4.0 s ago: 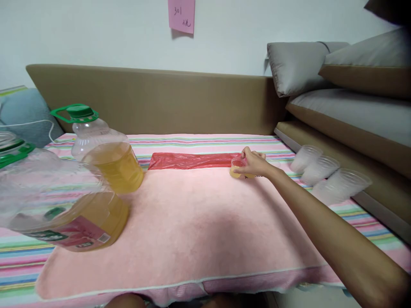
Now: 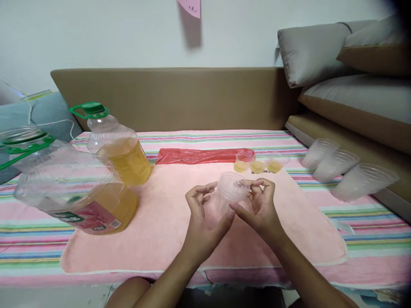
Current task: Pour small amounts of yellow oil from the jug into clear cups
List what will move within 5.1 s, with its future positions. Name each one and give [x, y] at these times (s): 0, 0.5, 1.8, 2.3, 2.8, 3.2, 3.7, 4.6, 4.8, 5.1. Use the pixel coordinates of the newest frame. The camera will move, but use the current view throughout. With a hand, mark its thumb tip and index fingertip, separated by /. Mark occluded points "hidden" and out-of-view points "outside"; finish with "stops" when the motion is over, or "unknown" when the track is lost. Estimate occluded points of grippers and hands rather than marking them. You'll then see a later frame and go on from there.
short stack of clear plastic cups: [228, 194] [227, 199] [224, 204] [224, 204] [223, 205] [223, 202] [222, 202] [195, 189] stops
left hand: [231, 208]/[206, 192] [232, 210]/[204, 188] [234, 215]/[207, 189] [233, 216]/[212, 190] [233, 214]/[214, 190] [230, 213]/[222, 197] [230, 213]/[221, 199] [206, 191]/[177, 183] stops
right hand: [230, 204]/[253, 187] [230, 212]/[249, 189] [240, 213]/[254, 183] [235, 212]/[252, 185] [235, 208]/[251, 186] [233, 206]/[249, 186] [236, 203]/[251, 185] [230, 213]/[241, 182] [227, 215]/[238, 183] [224, 217]/[235, 183]

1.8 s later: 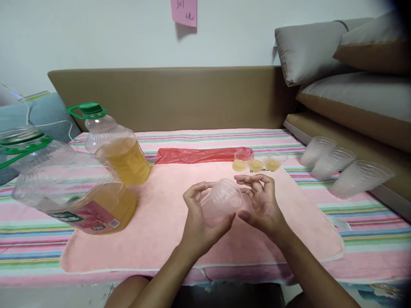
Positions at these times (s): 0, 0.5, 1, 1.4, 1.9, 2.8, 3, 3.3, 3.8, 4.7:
short stack of clear plastic cups: [222, 202] [222, 202] [221, 203] [221, 200] [220, 200] [194, 188] [194, 187] [193, 186] [193, 186] [221, 204]
left hand: [232, 213]/[205, 188] [231, 214]/[210, 189] [231, 212]/[212, 188] [228, 211]/[220, 196] [228, 211]/[219, 197] [204, 190]/[175, 182] [204, 190]/[175, 182] [205, 191]/[173, 182] [204, 191]/[173, 181] [231, 220]/[196, 181]
right hand: [237, 210]/[251, 181] [233, 210]/[250, 184] [233, 207]/[248, 184] [231, 204]/[246, 184] [234, 202]/[249, 183] [229, 211]/[240, 181] [225, 214]/[236, 182] [223, 215]/[233, 182] [221, 214]/[233, 182] [222, 226]/[239, 181]

